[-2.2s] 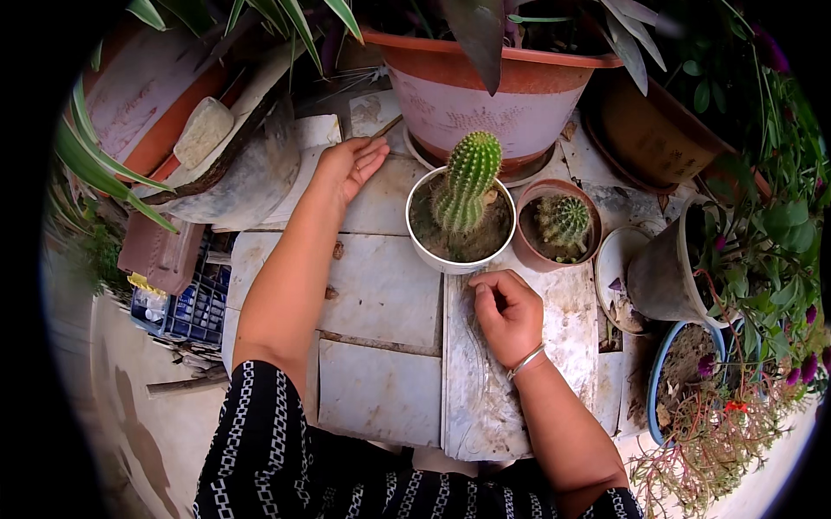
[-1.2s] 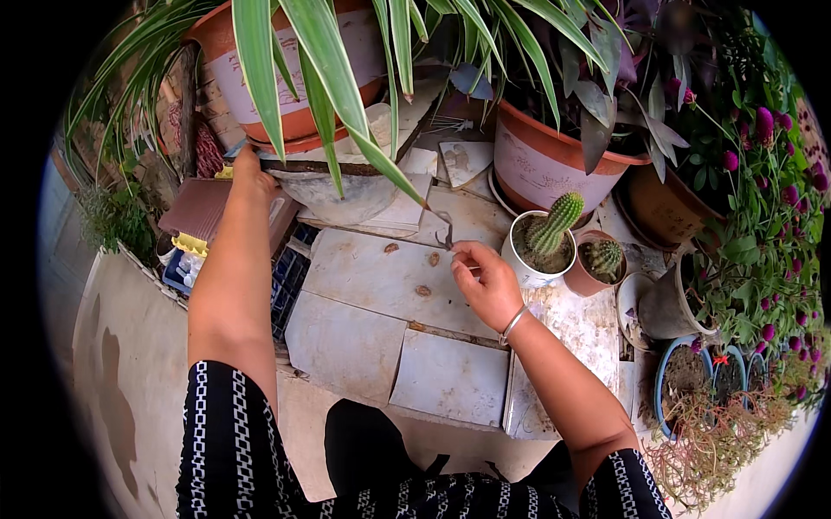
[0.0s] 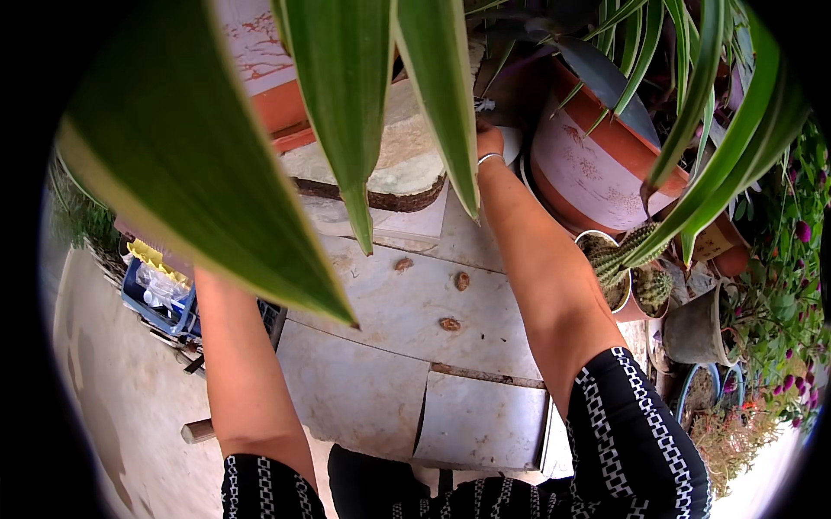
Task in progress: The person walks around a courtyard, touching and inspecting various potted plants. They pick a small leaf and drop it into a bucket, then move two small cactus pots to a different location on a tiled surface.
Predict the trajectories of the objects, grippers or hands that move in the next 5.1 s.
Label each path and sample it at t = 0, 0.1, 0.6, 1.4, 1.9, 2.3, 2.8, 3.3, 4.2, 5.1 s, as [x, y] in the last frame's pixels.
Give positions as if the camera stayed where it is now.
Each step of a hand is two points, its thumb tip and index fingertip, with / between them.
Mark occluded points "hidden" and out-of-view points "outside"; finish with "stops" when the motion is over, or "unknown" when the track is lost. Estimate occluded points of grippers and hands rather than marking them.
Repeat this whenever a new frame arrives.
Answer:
small round cactus in brown pot: [645, 291] [645, 291] [645, 291] [645, 291] [645, 291] [645, 291] [645, 291] [647, 354] [607, 433] [590, 431]
left hand: [195, 146]/[210, 133] [218, 138]/[232, 127] [219, 144]/[229, 133] [215, 144]/[227, 135] [224, 121]/[238, 117] [514, 295]/[472, 233] [550, 302]/[535, 267] [577, 378]/[577, 356] [588, 427]/[593, 380] [583, 429]/[594, 382]
right hand: [461, 122]/[463, 124] [483, 128]/[486, 129] [490, 141]/[494, 140] [462, 154]/[465, 141] [552, 340]/[553, 317] [645, 323]/[675, 296] [641, 309]/[672, 280] [634, 372]/[649, 360] [617, 417]/[626, 389] [614, 391]/[616, 383]

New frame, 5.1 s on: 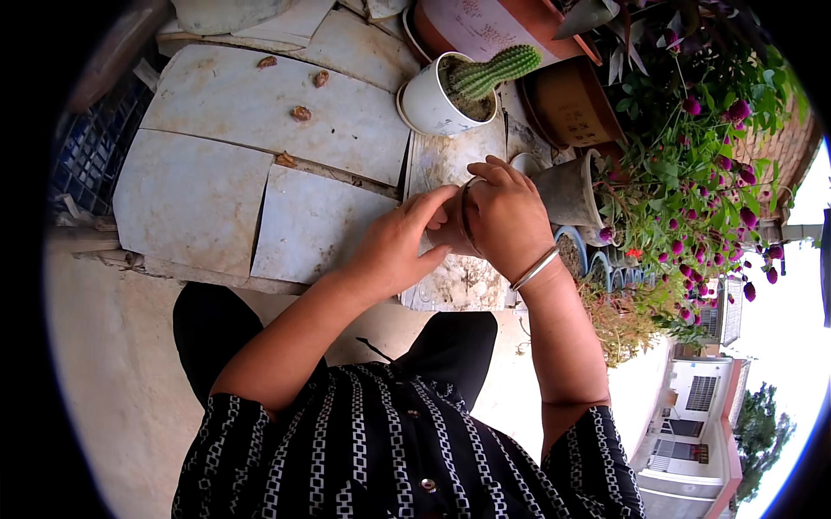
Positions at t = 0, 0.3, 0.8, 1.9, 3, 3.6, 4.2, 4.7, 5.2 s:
small round cactus in brown pot: [457, 221] [494, 221] [498, 221] [502, 232] [471, 217] [505, 222] [506, 220] [482, 209] [492, 206]
left hand: [443, 248]/[452, 186] [452, 225]/[458, 211] [440, 208]/[449, 194] [475, 269]/[454, 189] [473, 248]/[468, 173] [458, 247]/[464, 197] [456, 250]/[453, 213] [471, 245]/[477, 167] [467, 244]/[478, 165]
right hand: [475, 202]/[477, 194] [564, 207]/[567, 199] [529, 241]/[529, 231] [560, 226]/[579, 195] [470, 223]/[469, 216] [554, 244]/[560, 239] [514, 254]/[515, 241] [478, 214]/[474, 205] [506, 214]/[511, 202]

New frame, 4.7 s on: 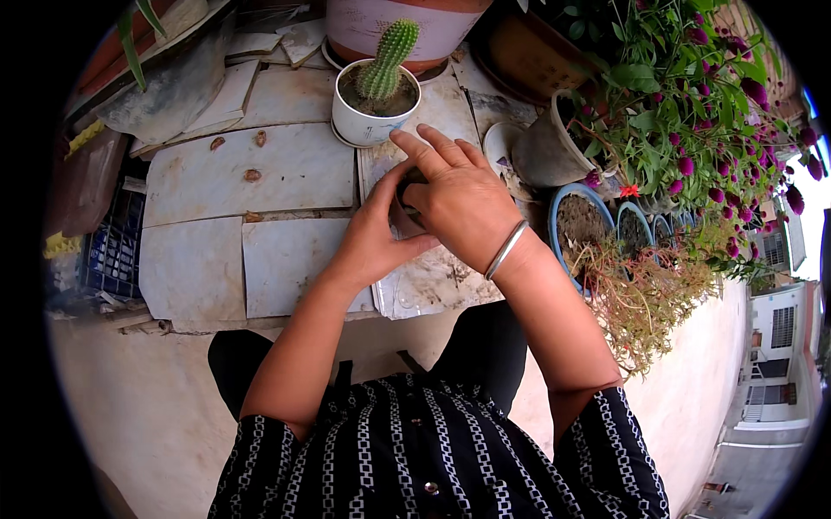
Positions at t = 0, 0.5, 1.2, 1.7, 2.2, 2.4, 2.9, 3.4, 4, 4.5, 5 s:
small round cactus in brown pot: [408, 205] [423, 198] [433, 196] [432, 196] [435, 195] [433, 195] [439, 185] [418, 171] [471, 190] [448, 168] [449, 171]
left hand: [436, 241]/[414, 161] [432, 241]/[413, 158] [435, 240]/[407, 161] [435, 240]/[411, 161] [436, 240]/[412, 161] [435, 240]/[411, 160] [435, 226]/[406, 151] [425, 222]/[403, 160] [474, 244]/[439, 169] [430, 207]/[415, 150] [344, 106]/[339, 107]
right hand: [423, 209]/[419, 201] [443, 200]/[441, 185] [505, 222]/[507, 209] [456, 216]/[465, 206] [489, 219]/[490, 214] [527, 211]/[531, 209] [478, 203]/[493, 137] [421, 225]/[464, 122] [478, 259]/[522, 148] [456, 209]/[491, 151] [461, 203]/[484, 166]

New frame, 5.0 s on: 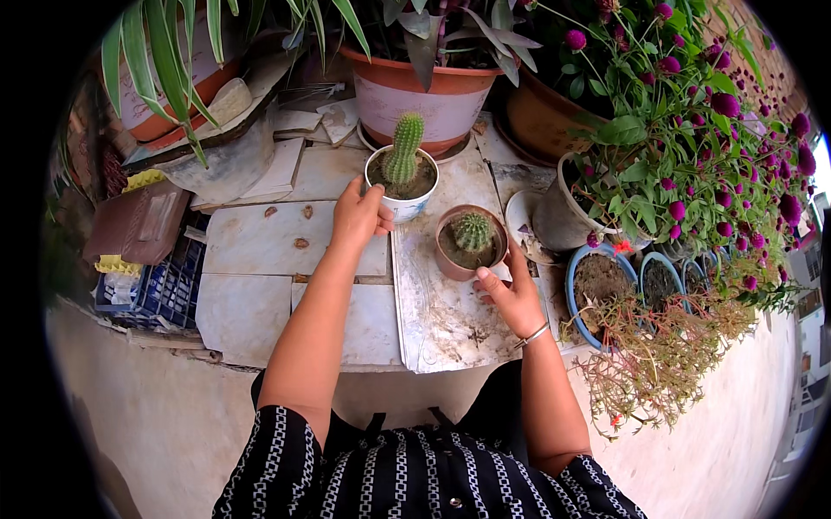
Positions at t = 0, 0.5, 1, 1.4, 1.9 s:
small round cactus in brown pot: [470, 243] [460, 222] [450, 203] [473, 219] [424, 195]
tall cactus in white pot: [401, 179] [336, 165] [331, 171] [385, 203] [334, 196]
left hand: [378, 186]/[376, 186] [309, 182]/[320, 182] [304, 185]/[315, 185] [352, 212]/[368, 206] [307, 208]/[316, 199]
right hand: [479, 271]/[503, 236] [478, 246]/[472, 223] [473, 229]/[463, 204] [493, 241]/[484, 215] [446, 217]/[438, 193]

